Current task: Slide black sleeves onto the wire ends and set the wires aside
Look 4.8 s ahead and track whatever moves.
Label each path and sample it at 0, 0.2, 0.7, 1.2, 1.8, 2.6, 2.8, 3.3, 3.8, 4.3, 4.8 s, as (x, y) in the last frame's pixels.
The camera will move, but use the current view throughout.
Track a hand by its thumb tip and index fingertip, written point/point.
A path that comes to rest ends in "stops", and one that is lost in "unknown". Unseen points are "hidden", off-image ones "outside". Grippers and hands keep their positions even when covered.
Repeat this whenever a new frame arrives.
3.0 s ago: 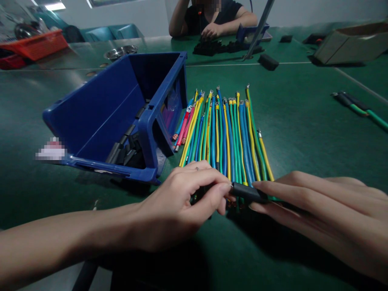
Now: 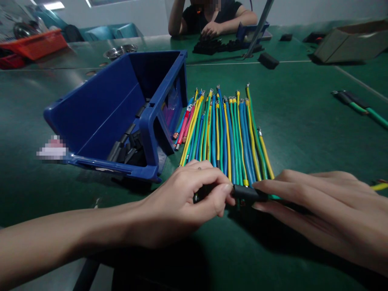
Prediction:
long green-yellow wire: (275, 197) (276, 198) (275, 194) (273, 193) (271, 192) (274, 183) (280, 173) (290, 172) (285, 150) (281, 150) (303, 140)
black sleeve: (250, 194) (251, 195) (248, 191) (247, 189) (248, 190) (245, 183) (237, 175) (246, 174) (248, 140) (237, 125) (267, 90)
left hand: (227, 188)/(224, 213) (227, 188)/(224, 214) (229, 179)/(221, 213) (227, 177)/(220, 211) (228, 179)/(221, 210) (221, 172)/(217, 202) (216, 165)/(212, 195) (215, 178)/(220, 187) (230, 206)/(222, 161) (223, 200)/(227, 166) (224, 206)/(229, 169)
right hand: (263, 201)/(254, 192) (262, 200)/(255, 193) (262, 198)/(252, 185) (268, 193)/(250, 182) (272, 191)/(251, 185) (285, 183)/(278, 185) (290, 179)/(273, 171) (294, 175)/(296, 181) (286, 151)/(280, 159) (281, 147)/(271, 140) (295, 133)/(282, 129)

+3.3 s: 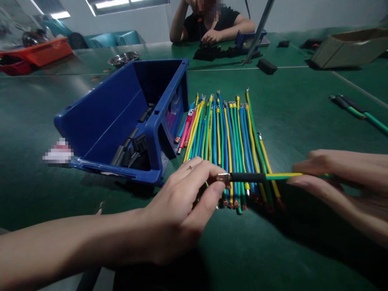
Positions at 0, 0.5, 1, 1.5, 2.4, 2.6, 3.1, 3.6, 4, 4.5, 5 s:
long green-yellow wire: (290, 176) (284, 154) (280, 153) (302, 144) (303, 173) (302, 171) (292, 175) (300, 173) (298, 172) (304, 166) (303, 167)
black sleeve: (248, 178) (248, 144) (237, 129) (266, 96) (278, 107) (273, 108) (283, 122) (275, 117) (274, 117) (276, 112) (276, 112)
left hand: (218, 182)/(223, 191) (233, 210)/(224, 165) (225, 204)/(229, 170) (227, 210)/(231, 173) (228, 208)/(232, 176) (228, 209)/(231, 177) (226, 206)/(229, 175) (225, 201)/(229, 171) (229, 201)/(229, 173) (229, 200)/(228, 174) (220, 202)/(226, 173)
right hand: (295, 179)/(297, 185) (286, 156)/(281, 163) (282, 151)/(271, 144) (294, 138)/(282, 133) (285, 148)/(282, 139) (281, 148)/(283, 133) (282, 144)/(286, 141) (283, 151)/(283, 143) (283, 155)/(281, 144) (282, 147)/(279, 142) (287, 152)/(279, 142)

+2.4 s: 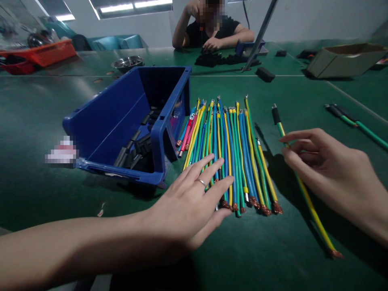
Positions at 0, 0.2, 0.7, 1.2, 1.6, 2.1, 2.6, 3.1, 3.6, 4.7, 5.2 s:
long green-yellow wire: (299, 178) (298, 176) (289, 179) (296, 178) (294, 177) (299, 172) (299, 173) (296, 167) (295, 164) (354, 152) (373, 152)
black sleeve: (276, 116) (271, 116) (281, 129) (272, 125) (271, 124) (272, 120) (272, 121) (271, 117) (269, 118) (314, 112) (335, 111)
left hand: (228, 210)/(231, 180) (228, 212)/(231, 181) (226, 208)/(229, 178) (225, 203)/(229, 175) (229, 204)/(229, 177) (229, 202)/(229, 177) (220, 205)/(226, 176) (222, 201)/(227, 184) (220, 200)/(228, 185) (219, 204)/(230, 187) (220, 204)/(231, 187)
right hand: (282, 154)/(280, 145) (278, 154)/(281, 140) (280, 150)/(284, 147) (280, 156)/(281, 149) (280, 160)/(279, 150) (280, 153)/(277, 148) (285, 158)/(277, 148) (282, 149)/(279, 144) (284, 146)/(290, 153) (331, 141)/(345, 146) (347, 138)/(367, 146)

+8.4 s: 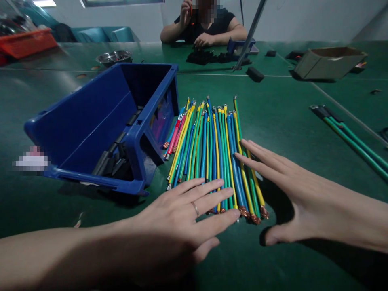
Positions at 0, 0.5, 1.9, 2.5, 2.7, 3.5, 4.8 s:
short yellow-green wire: (256, 181) (256, 181) (241, 164) (228, 196) (226, 211) (251, 243) (256, 248)
left hand: (215, 236)/(237, 215) (215, 237)/(236, 207) (214, 219)/(222, 178) (203, 191)/(215, 171) (201, 196)/(215, 203) (218, 244)/(233, 240) (215, 231)/(226, 236)
right hand: (258, 230)/(243, 155) (259, 222)/(240, 157) (277, 180)/(251, 138) (261, 213)/(228, 193) (266, 248)/(235, 225) outside/(291, 287) outside

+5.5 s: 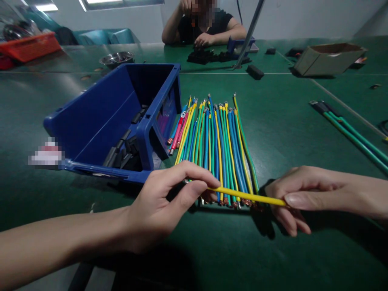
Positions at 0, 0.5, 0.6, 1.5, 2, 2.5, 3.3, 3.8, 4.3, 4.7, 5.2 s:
short yellow-green wire: (242, 195) (250, 209) (251, 209) (247, 205) (251, 204) (251, 242) (243, 233) (245, 227) (242, 232) (240, 236) (237, 235)
left hand: (211, 180)/(219, 186) (213, 186)/(214, 192) (214, 187)/(214, 190) (196, 193)/(193, 216) (210, 192)/(200, 211) (218, 223)/(207, 244) (232, 237)/(212, 248) (230, 223)/(219, 235) (110, 127)/(117, 145) (142, 137)/(128, 151) (133, 144)/(144, 150)
right hand: (282, 204)/(292, 238) (307, 241)/(299, 257) (305, 236)/(296, 255) (316, 211)/(274, 237) (301, 218)/(305, 244) (263, 260)/(251, 250) (245, 237)/(241, 256) (240, 229)/(245, 256) (245, 240)/(241, 261) (244, 241)/(242, 266) (232, 237)/(236, 261)

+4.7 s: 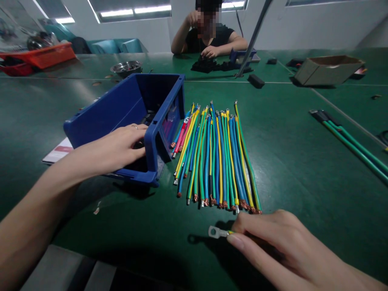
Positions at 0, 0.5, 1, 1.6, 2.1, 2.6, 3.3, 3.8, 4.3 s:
short yellow-green wire: (236, 235) (234, 235) (234, 237) (252, 221) (260, 184) (253, 185) (250, 185) (249, 186) (243, 196)
black sleeve: hidden hidden (136, 141) (214, 179) (214, 182) (215, 180) (214, 183) (214, 183) (217, 192)
left hand: (148, 141)/(135, 153) (139, 146)/(149, 153) (145, 146)/(147, 153) (177, 171)/(185, 149) (220, 185)/(228, 177) (222, 185)/(227, 176) (223, 186)/(227, 180) (222, 186)/(227, 179) (223, 193)/(230, 187)
right hand: (238, 237)/(238, 266) (228, 235)/(233, 261) (228, 238)/(235, 263) (250, 229)/(240, 225) (249, 181)/(275, 214) (243, 184)/(264, 213) (238, 188)/(252, 211) (239, 194)/(246, 205) (239, 202)/(239, 206)

